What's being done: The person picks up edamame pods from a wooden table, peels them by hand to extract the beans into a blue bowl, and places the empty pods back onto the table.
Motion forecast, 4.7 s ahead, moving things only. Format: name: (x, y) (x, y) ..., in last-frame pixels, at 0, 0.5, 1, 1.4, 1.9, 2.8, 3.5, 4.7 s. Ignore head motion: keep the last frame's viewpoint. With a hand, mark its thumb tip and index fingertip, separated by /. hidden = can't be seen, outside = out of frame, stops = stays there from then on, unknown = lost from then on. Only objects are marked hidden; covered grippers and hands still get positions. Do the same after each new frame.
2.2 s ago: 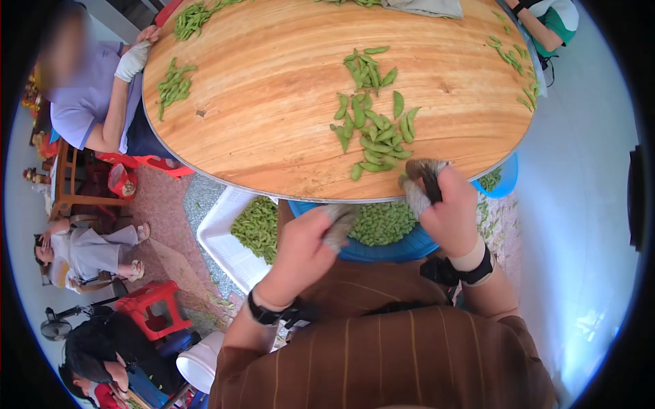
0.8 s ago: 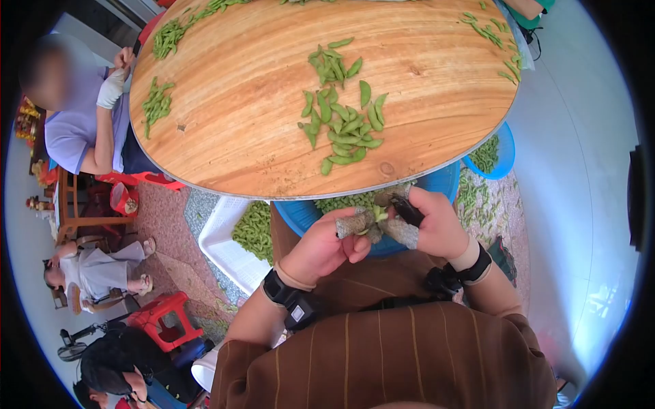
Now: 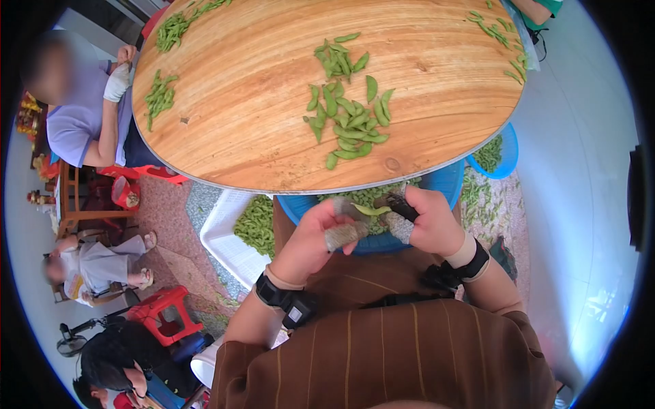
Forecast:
small black knife: (401, 208) (401, 209) (396, 208) (392, 208) (401, 215) (370, 153) (384, 193) (402, 214)
green edamame pod: (372, 210) (363, 199) (375, 204) (372, 205) (376, 214) hidden hidden hidden
green edamame pod: (346, 154) (346, 154) (346, 154) (346, 154) (346, 154) (346, 154) (353, 183) (380, 204)
left hand: (359, 220)/(364, 216) (362, 212)/(369, 214) (363, 224)/(373, 209) (363, 220)/(367, 212) (358, 211)/(372, 217) (271, 229)/(267, 209) (347, 202)/(360, 193) (367, 205)/(380, 214)
right hand: (384, 222)/(384, 204) (405, 228)/(396, 209) (397, 226)/(377, 205) (392, 223)/(372, 209) (386, 225)/(381, 205) (367, 160)/(365, 142) (382, 213)/(376, 182) (399, 230)/(389, 208)

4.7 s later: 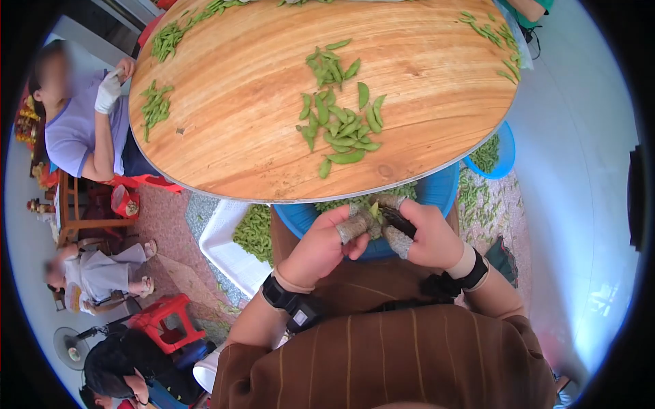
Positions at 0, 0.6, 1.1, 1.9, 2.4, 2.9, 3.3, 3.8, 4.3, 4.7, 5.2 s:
small black knife: (396, 220) (330, 176) (376, 205) (383, 208) (398, 216) (367, 229) (364, 177) (380, 217) (386, 208) stops
short green edamame pod: (324, 168) (324, 168) (355, 211) (361, 208) (364, 219) (351, 233) hidden hidden hidden hidden hidden
green edamame pod: (346, 157) (346, 157) (346, 157) (346, 157) (346, 157) (346, 157) (346, 157) (354, 179) (362, 200) (371, 215) (364, 212)
left hand: (360, 213)/(374, 221) (258, 251)/(253, 249) (335, 222)/(349, 219) (349, 215)/(360, 214) (342, 215)/(368, 229) (339, 229)/(352, 240) (255, 247)/(256, 248) (353, 225)/(363, 219) (364, 217)/(369, 204) (363, 225)/(373, 215) (366, 229)/(363, 216)
right hand: (394, 235)/(383, 214) (335, 193)/(334, 177) (358, 221)/(349, 197) (386, 229)/(366, 212) (379, 234)/(371, 205) (359, 243)/(362, 227) (367, 182)/(354, 160) (378, 222)/(361, 200) (386, 226)/(371, 210) (389, 223)/(367, 217) (385, 221)/(371, 219)

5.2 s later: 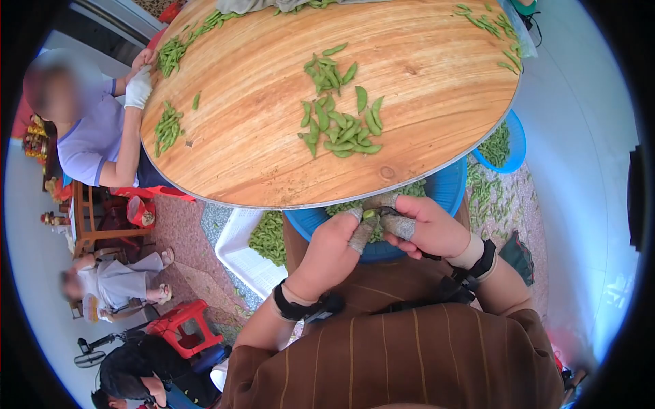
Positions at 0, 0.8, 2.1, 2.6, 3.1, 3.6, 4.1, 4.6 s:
small black knife: (389, 213) (395, 202) (404, 203) (399, 203) (406, 219) (405, 217) (407, 201) (397, 208)
green edamame pod: (368, 149) (368, 149) (366, 172) (378, 196) (378, 209) (383, 235) (382, 216) (357, 202)
left hand: (371, 231)/(367, 218) (357, 238)/(354, 242) (363, 196)/(377, 185) (371, 216)/(381, 211) (353, 205)/(374, 221) (375, 223)/(386, 234) (373, 227)/(380, 212) (362, 211)/(369, 205)
right hand: (388, 223)/(375, 221) (399, 218)/(407, 208) (388, 210)/(388, 189) (401, 221)/(383, 190) (393, 228)/(384, 201) (390, 240)/(392, 220) (393, 224)/(383, 206) (389, 226)/(389, 204)

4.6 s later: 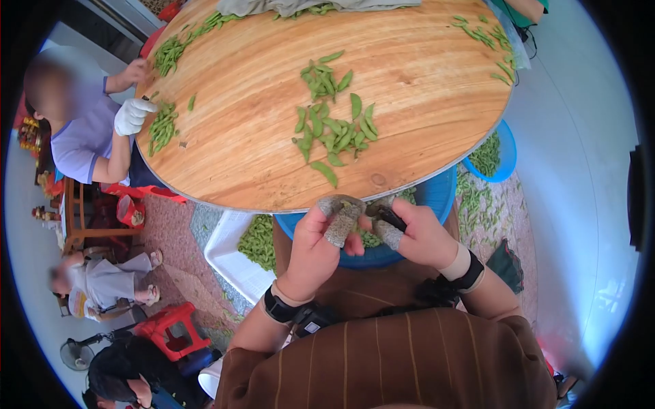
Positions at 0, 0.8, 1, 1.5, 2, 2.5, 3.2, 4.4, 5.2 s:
small black knife: (388, 215) (385, 223) (386, 229) (379, 212) (347, 191) (367, 212) (374, 229) (389, 223) (385, 233)
green edamame pod: (348, 208) (370, 224) (368, 228) (325, 232) hidden hidden hidden hidden hidden
long green edamame pod: (325, 172) (325, 172) (325, 172) (325, 172) (306, 197) (337, 205) (356, 234) (365, 235) (363, 254)
left hand: (354, 216)/(360, 210) (365, 237)/(366, 233) (354, 225)/(364, 229) (319, 242)/(328, 232) (293, 244)/(298, 228) (336, 223)/(345, 219) (351, 243)/(355, 235) (342, 256)/(358, 257) (354, 267)/(363, 224)
right hand: (379, 232)/(380, 210) (387, 234)/(366, 220) (381, 238)/(367, 213) (374, 222)/(376, 208) (331, 206)/(334, 188) (364, 229)/(353, 200) (378, 238)/(359, 231) (390, 236)/(389, 221) (374, 258)/(375, 253)

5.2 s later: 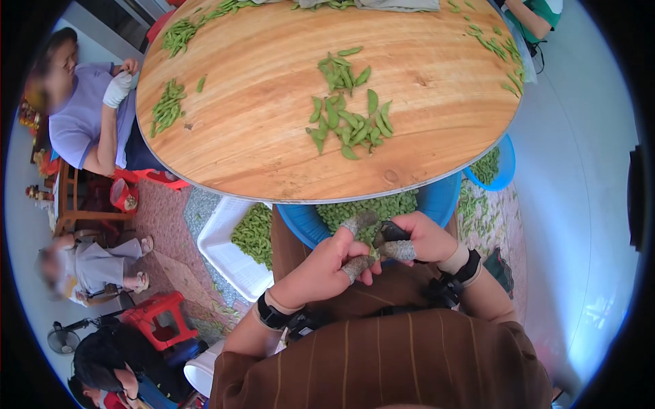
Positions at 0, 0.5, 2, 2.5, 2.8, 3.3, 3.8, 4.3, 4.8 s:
small black knife: (394, 231) (359, 176) (396, 205) (387, 228) (389, 231) (404, 219) (414, 184) (415, 125) (417, 152)
green edamame pod: (349, 152) (349, 152) (377, 231) (368, 224) (369, 231) (376, 226) (299, 237) hidden hidden
green edamame pod: hidden hidden hidden hidden (374, 135) (374, 135) (374, 135) (374, 135) (381, 148)
left hand: (361, 263)/(372, 221) (283, 271)/(290, 251) (366, 239)/(373, 228) (364, 239)/(368, 225) (364, 242)/(372, 228) (353, 221)/(366, 234) (299, 247)/(292, 251) (301, 234)/(299, 223) (333, 222)/(336, 203)
right hand: (382, 255)/(382, 250) (364, 187)/(364, 170) (381, 221)/(379, 209) (392, 243)/(371, 220) (392, 248)/(370, 230) (389, 233)/(382, 212) (400, 190)/(401, 175) (407, 136)/(412, 125) (403, 156)/(404, 138)

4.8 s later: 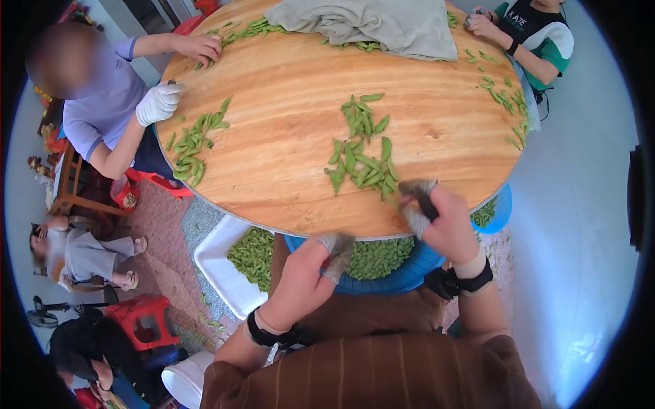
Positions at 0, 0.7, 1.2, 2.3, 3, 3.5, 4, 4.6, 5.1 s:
small black knife: (425, 203) (413, 252) (406, 246) (403, 261) (403, 261) (400, 272) (418, 233) (415, 247) (407, 247)
green edamame pod: (393, 197) (385, 240) (389, 242) (383, 259) (375, 276) (329, 270) (294, 264) hidden hidden
green edamame pod: hidden (385, 187) (385, 187) (385, 187) (385, 187) (385, 187) (385, 187) (386, 216) (386, 240)
left hand: (344, 259)/(347, 242) (378, 255)/(382, 248) (376, 260)/(378, 247) (370, 278)/(382, 274) (363, 292)/(374, 291) (376, 295)/(379, 296) (282, 274)/(277, 270) (391, 246)/(400, 242) (374, 255)/(390, 247)
right hand: (412, 206)/(415, 190) (406, 263)/(404, 231) (405, 265)/(395, 245) (396, 275)/(397, 256) (395, 284)/(393, 273) (382, 292)/(389, 280) (401, 247)/(406, 236) (401, 250)/(405, 240) (405, 265)/(396, 243)

